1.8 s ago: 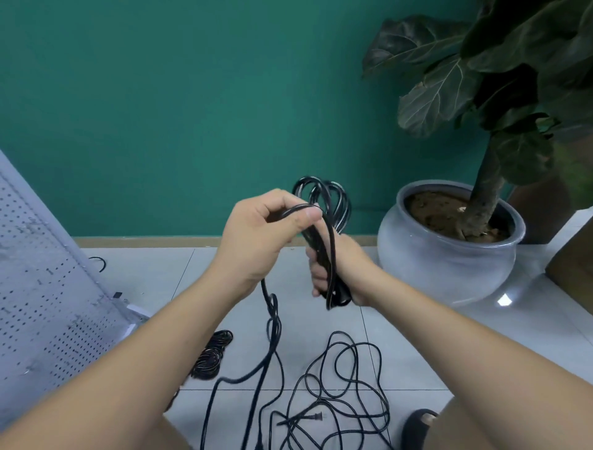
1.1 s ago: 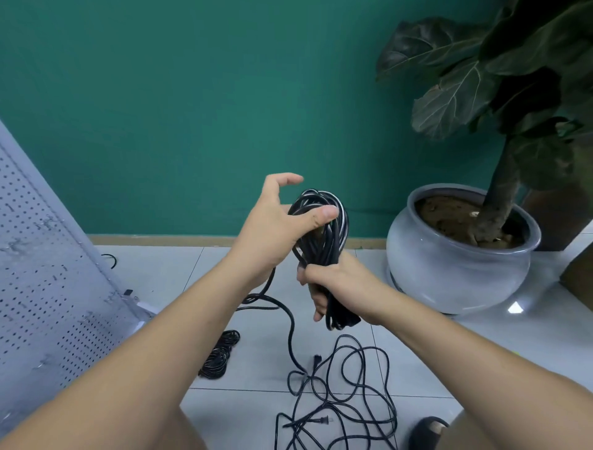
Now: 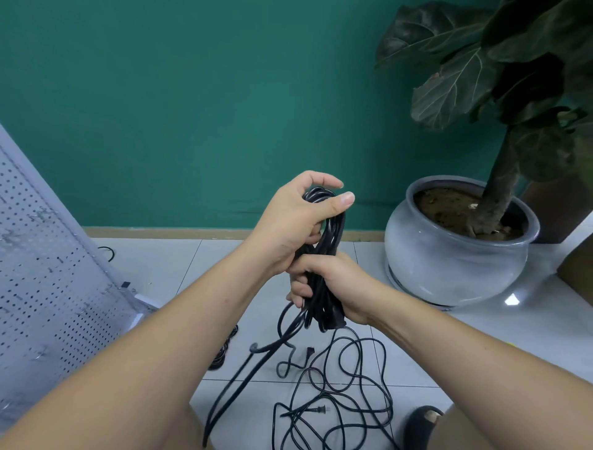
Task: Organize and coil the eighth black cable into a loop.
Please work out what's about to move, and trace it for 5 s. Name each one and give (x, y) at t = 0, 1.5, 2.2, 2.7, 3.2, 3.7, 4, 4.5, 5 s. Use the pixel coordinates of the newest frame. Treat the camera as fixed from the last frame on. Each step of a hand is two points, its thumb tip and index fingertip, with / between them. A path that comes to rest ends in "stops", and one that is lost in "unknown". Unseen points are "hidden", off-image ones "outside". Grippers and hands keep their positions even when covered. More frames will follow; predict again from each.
black power cable: (326, 251) (377, 205) (404, 193) (363, 210) (382, 196) (327, 250) (320, 252) (318, 253) (324, 250)
left hand: (348, 199)/(337, 191) (323, 252)/(320, 282) (277, 307)/(274, 304) (341, 284)/(340, 300) (353, 282)/(332, 294) (320, 198)/(292, 203) (331, 206)/(293, 187) (342, 202)/(320, 189) (336, 190)/(324, 186)
right hand: (292, 272)/(308, 276) (341, 212)/(356, 230) (364, 199)/(378, 215) (332, 213)/(346, 230) (356, 200)/(378, 217) (330, 203)/(316, 268) (283, 266)/(303, 275) (294, 281)/(306, 275) (291, 265)/(302, 253)

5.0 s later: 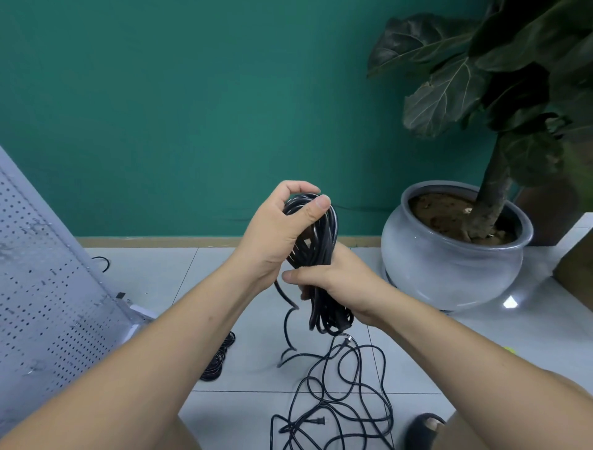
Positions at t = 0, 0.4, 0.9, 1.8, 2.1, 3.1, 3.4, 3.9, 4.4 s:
black power cable: (319, 260) (319, 260) (354, 229) (362, 222) (386, 201) (310, 262) (302, 267) (303, 263) (359, 215)
left hand: (329, 200)/(318, 196) (326, 196)/(327, 192) (309, 254)/(324, 242) (331, 280)/(344, 286) (353, 300)/(352, 311) (315, 202)/(288, 204) (324, 193)/(293, 191) (319, 177)/(302, 187) (337, 286)/(347, 301)
right hand: (286, 275)/(297, 262) (285, 276)/(299, 277) (322, 231)/(325, 243) (330, 212)/(341, 235) (358, 199)/(366, 218) (269, 258)/(277, 270) (267, 287)/(270, 258) (287, 295)/(289, 296) (334, 236)/(344, 243)

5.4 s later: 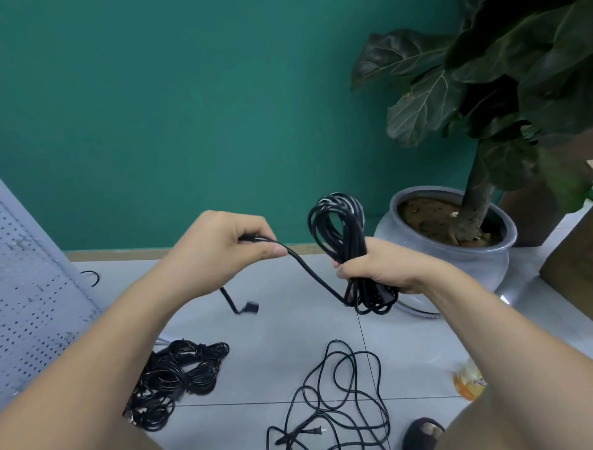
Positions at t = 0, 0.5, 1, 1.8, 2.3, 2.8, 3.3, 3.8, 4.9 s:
black power cable: (352, 251) (370, 219) (295, 292) (310, 271) (326, 248) (313, 258) (314, 266) (326, 246) (288, 275)
left hand: (282, 248)/(270, 256) (252, 265)/(242, 274) (291, 253)/(276, 248) (283, 256)/(276, 262) (322, 271)/(330, 251) (321, 276)/(314, 255) (321, 253)/(314, 245) (316, 271)/(297, 288) (265, 252)/(265, 259)
right hand: (337, 274)/(345, 271) (351, 237)/(354, 227) (293, 313)/(300, 312) (311, 316)/(322, 291) (315, 278)/(305, 259) (292, 296)/(298, 248) (283, 298)/(289, 267) (331, 263)/(337, 264) (302, 302)/(304, 298)

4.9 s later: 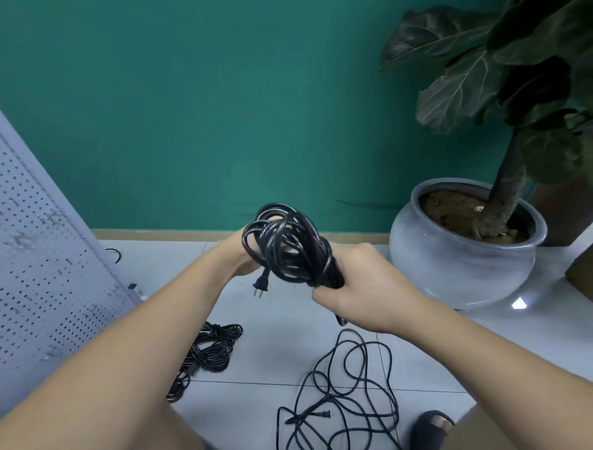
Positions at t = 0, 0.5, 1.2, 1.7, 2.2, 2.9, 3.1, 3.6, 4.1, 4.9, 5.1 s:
black power cable: (310, 260) (364, 215) (352, 224) (353, 221) (346, 219) (332, 229) (329, 231) (316, 240) (323, 247) (348, 240) (350, 241)
left hand: (287, 236)/(287, 243) (346, 252)/(344, 264) (336, 245)/(354, 247) (339, 230)/(324, 258) (326, 212)/(307, 244) (317, 210)/(286, 227) (316, 209)/(297, 198) (303, 217)/(299, 207) (311, 231)/(318, 218) (304, 250)/(336, 202) (319, 249)/(337, 223)
right hand: (326, 286)/(329, 283) (365, 233)/(376, 232) (341, 246)/(358, 235) (345, 234)/(355, 227) (342, 237)/(355, 226) (332, 253)/(344, 243) (327, 257)/(339, 246) (298, 246)/(311, 240) (290, 254)/(331, 240) (335, 218)/(335, 212) (338, 214)/(340, 218)

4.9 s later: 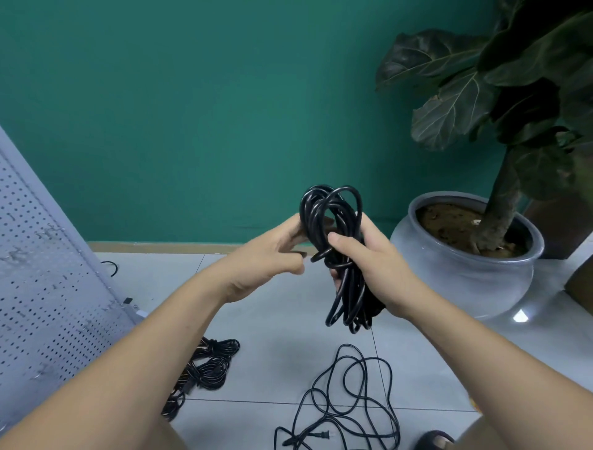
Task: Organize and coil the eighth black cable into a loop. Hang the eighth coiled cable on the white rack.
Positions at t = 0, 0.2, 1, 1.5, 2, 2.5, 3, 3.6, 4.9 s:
black power cable: (345, 258) (347, 259) (348, 247) (336, 248) (334, 255) (338, 256) (331, 261) (195, 281) (169, 377)
left hand: (301, 268)/(332, 220) (316, 267)/(333, 240) (318, 266)/(312, 265) (310, 252)/(321, 259) (311, 230)/(313, 230) (319, 245)/(320, 243) (327, 265)/(324, 262) (197, 271)/(191, 288) (187, 392)/(184, 416)
right hand: (331, 236)/(331, 230) (334, 232)/(336, 236) (322, 255)/(346, 235) (311, 240)/(332, 238) (305, 272)/(320, 231) (315, 269)/(317, 238) (325, 276)/(326, 242) (186, 297)/(198, 242) (200, 392)/(193, 369)

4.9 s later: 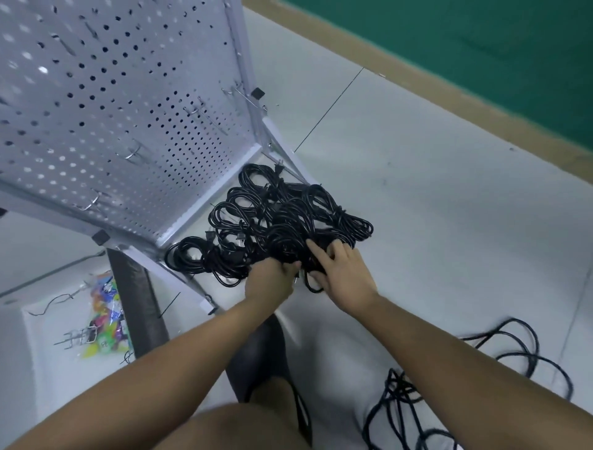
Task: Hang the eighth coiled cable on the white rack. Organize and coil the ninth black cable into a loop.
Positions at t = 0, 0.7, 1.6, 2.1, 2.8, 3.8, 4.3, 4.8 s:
black power cable: (289, 241) (320, 258) (320, 258) hidden hidden hidden hidden hidden
black power cable: (417, 394) (417, 394) (437, 394) (491, 354) outside outside outside (588, 354)
left hand: (299, 260)/(289, 287) (413, 358)/(413, 358) (457, 410)/(475, 379) outside unknown
right hand: (314, 270)/(314, 238) (459, 394)/(464, 396) (510, 393)/(541, 417) outside unknown

